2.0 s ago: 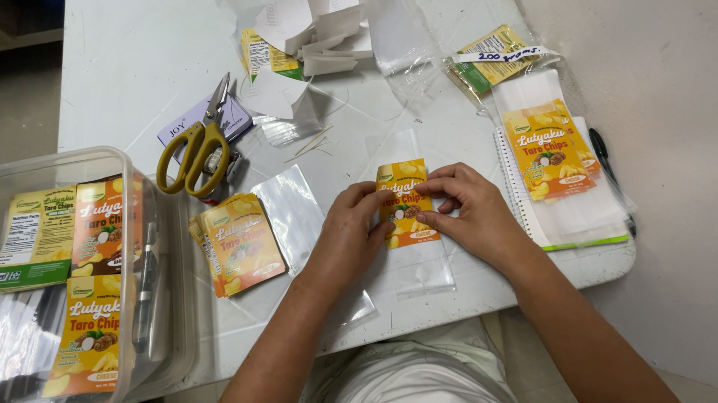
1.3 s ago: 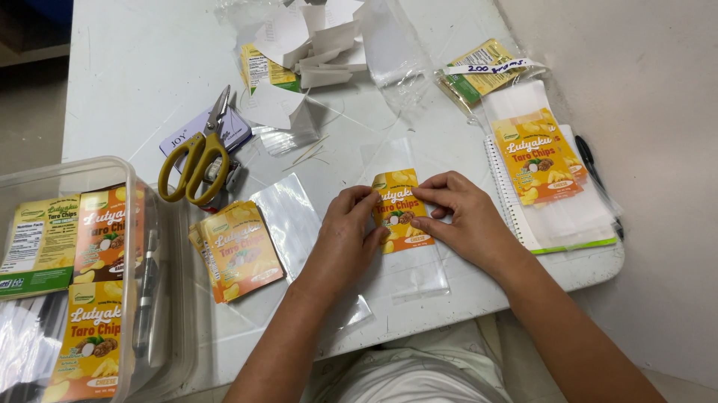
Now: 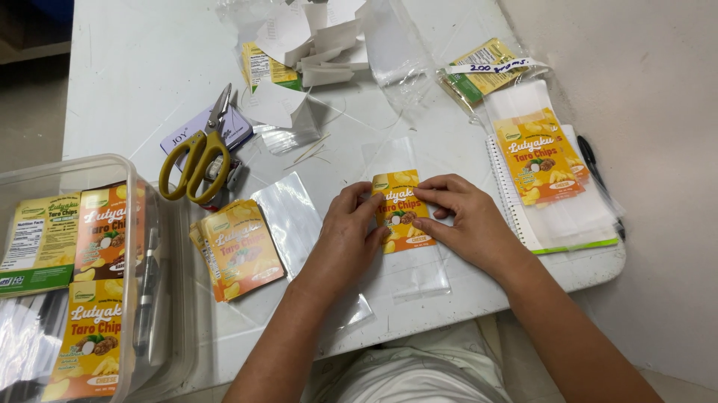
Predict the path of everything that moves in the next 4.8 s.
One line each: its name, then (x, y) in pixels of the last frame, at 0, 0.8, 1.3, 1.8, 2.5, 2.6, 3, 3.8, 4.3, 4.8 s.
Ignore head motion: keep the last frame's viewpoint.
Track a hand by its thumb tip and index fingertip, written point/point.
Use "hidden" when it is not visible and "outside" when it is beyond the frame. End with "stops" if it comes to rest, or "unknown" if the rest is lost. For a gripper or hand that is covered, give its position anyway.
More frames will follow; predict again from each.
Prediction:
clear plastic pouch: (405, 222) (405, 222) (405, 222) (405, 222) (405, 222) (405, 222) (405, 222) (405, 222) (411, 222) (426, 225)
white label backing paper: hidden hidden hidden hidden hidden hidden (405, 206) (426, 372) (267, 74) (243, 107)
left hand: (383, 227)/(381, 195) (382, 226)/(381, 194) (383, 226)/(381, 196) (383, 231)/(383, 207) (396, 270)/(398, 240) (395, 235)/(398, 226) (384, 218)/(386, 217) (410, 338)/(406, 341) (251, 97)/(264, 103) (269, 170)/(259, 150)
right hand: (415, 222)/(411, 191) (416, 222)/(412, 191) (415, 220)/(410, 194) (407, 211)/(390, 184) (378, 190)/(368, 182) (378, 203)/(372, 181) (381, 199)/(372, 183) (374, 194)/(368, 183) (384, 246)/(387, 185) (420, 249)/(424, 165)

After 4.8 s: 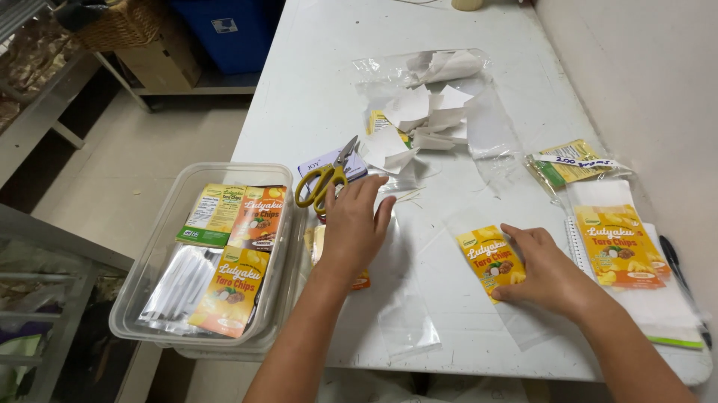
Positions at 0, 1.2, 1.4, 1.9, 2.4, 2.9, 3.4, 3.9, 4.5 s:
yellow taro chips label: (492, 262) (617, 244) stops
clear plastic pouch: (500, 278) (620, 254) stops
yellow taro chips label: hidden (341, 255) (341, 264) (332, 249) (352, 242) (365, 234) (409, 240) (442, 262) (459, 276)
clear plastic pouch: (402, 285) (402, 285) (402, 285) (388, 285) (386, 280) (453, 270) (445, 268) (468, 251) (468, 251)
left hand: (390, 198)/(386, 182) (334, 289)/(346, 279) (337, 295)/(344, 288) (314, 279)/(317, 260) (327, 279)/(332, 260) (341, 273)/(348, 255) (383, 272)/(395, 259) (420, 298)/(439, 287) (421, 251)/(421, 240)
right hand: (494, 295)/(507, 226) (439, 331)/(427, 298) (412, 372)/(402, 316) (404, 365)/(404, 329) (377, 358)/(364, 305) (440, 316)/(436, 272) (431, 305)/(419, 264) (505, 257)/(466, 236) (472, 262)/(458, 247)

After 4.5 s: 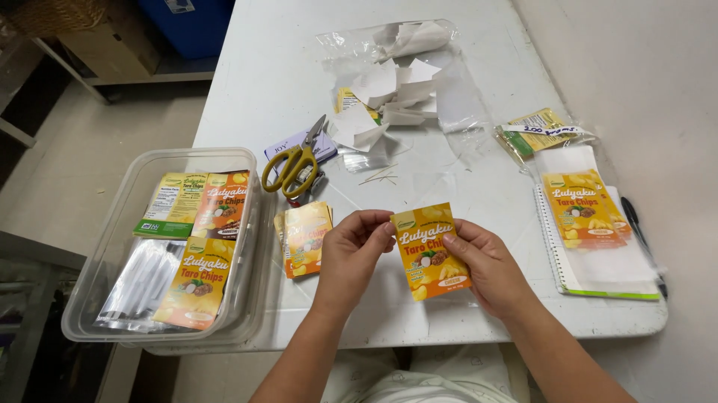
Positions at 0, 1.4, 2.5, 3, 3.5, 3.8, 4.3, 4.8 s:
yellow taro chips label: (431, 251) (455, 279) stops
left hand: (391, 228)/(391, 218) (421, 251)/(422, 253) (416, 255)/(420, 255) (418, 253)/(418, 255) (419, 255)/(424, 254) stops
right hand: (443, 236)/(429, 222) (427, 257)/(428, 251) (429, 257)/(429, 255) (431, 256)/(430, 255) stops

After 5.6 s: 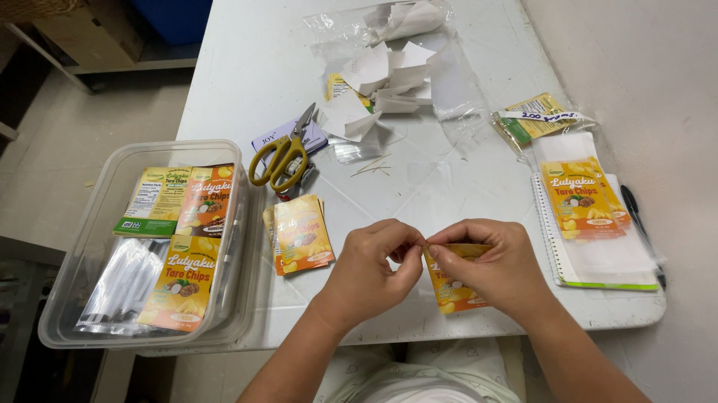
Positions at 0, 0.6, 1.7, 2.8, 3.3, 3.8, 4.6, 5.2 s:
yellow taro chips label: (458, 279) (462, 282) (412, 220) (433, 215) (435, 220) (441, 213) (438, 218) (439, 220)
white label backing paper: hidden hidden (411, 216) (439, 216) hidden hidden hidden hidden
left hand: (417, 250)/(424, 254) (420, 260)/(424, 260) (432, 258)/(436, 256) (406, 222)/(396, 209) (415, 214)/(425, 201) (414, 214)/(404, 195) (419, 235)/(420, 218) (420, 235)/(421, 218)
right hand: (435, 254)/(430, 247) (434, 266)/(429, 257) (436, 248)/(435, 215) (448, 238)/(440, 220) (444, 220)/(457, 180) (451, 219)/(462, 187) (451, 230)/(453, 214) (452, 230)/(452, 212)

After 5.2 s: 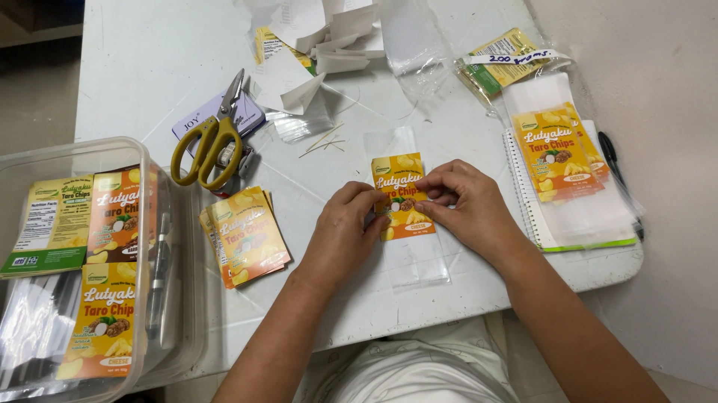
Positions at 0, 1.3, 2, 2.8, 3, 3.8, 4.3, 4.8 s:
left hand: (384, 217)/(384, 198) (384, 215)/(382, 187) (386, 216)/(382, 186) (385, 218)/(383, 189) (384, 218)/(386, 189) (383, 219)/(385, 196) (382, 221)/(379, 203) (376, 224)/(382, 217)
right hand: (420, 207)/(418, 186) (421, 207)/(417, 179) (422, 207)/(418, 180) (421, 208)/(419, 183) (421, 208)/(419, 182) (422, 209)/(415, 185) (411, 192)/(406, 164) (382, 172)/(373, 171)

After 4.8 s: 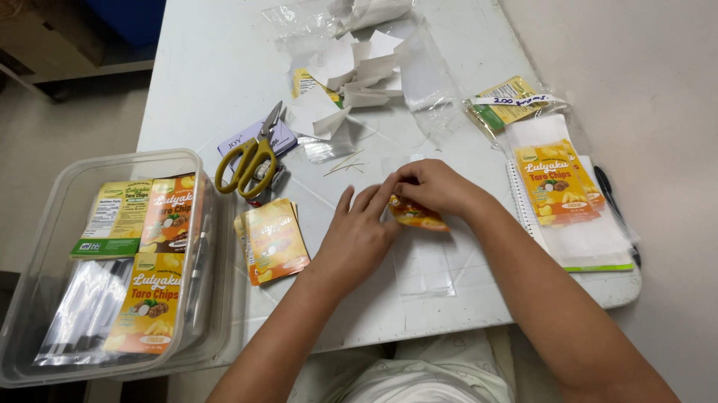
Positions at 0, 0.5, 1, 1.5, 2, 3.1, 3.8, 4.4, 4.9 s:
yellow taro chips label: (417, 209) (414, 212) (411, 217) (418, 218) (543, 166) (566, 176) stops
clear plastic pouch: (420, 233) (420, 233) (418, 227) (432, 230) (554, 179) (569, 186) stops
white label backing paper: hidden (432, 279) (325, 80) (323, 105) stops
yellow taro chips label: (277, 240) (277, 240) (277, 240) (273, 239) (258, 245) (336, 240) (332, 237) (334, 237) (316, 231)
clear plastic pouch: hidden hidden (426, 78) (426, 78) (426, 78) (427, 76) (425, 74) (424, 74) (455, 146)
left hand: (389, 234)/(395, 229) (410, 291)/(415, 299) (307, 95)/(308, 88) (295, 287)/(285, 252) (259, 276)/(269, 259) (329, 277)/(350, 266) (334, 277)/(348, 265) (337, 276)/(349, 265) (302, 279)/(315, 256)
right hand: (396, 189)/(389, 189) (395, 187)/(387, 191) (381, 252)/(386, 206) (429, 256)/(437, 181) (562, 188)/(570, 149) (447, 115)/(431, 94) (432, 108)/(431, 99) (452, 103)/(445, 111) (495, 163)/(494, 156)

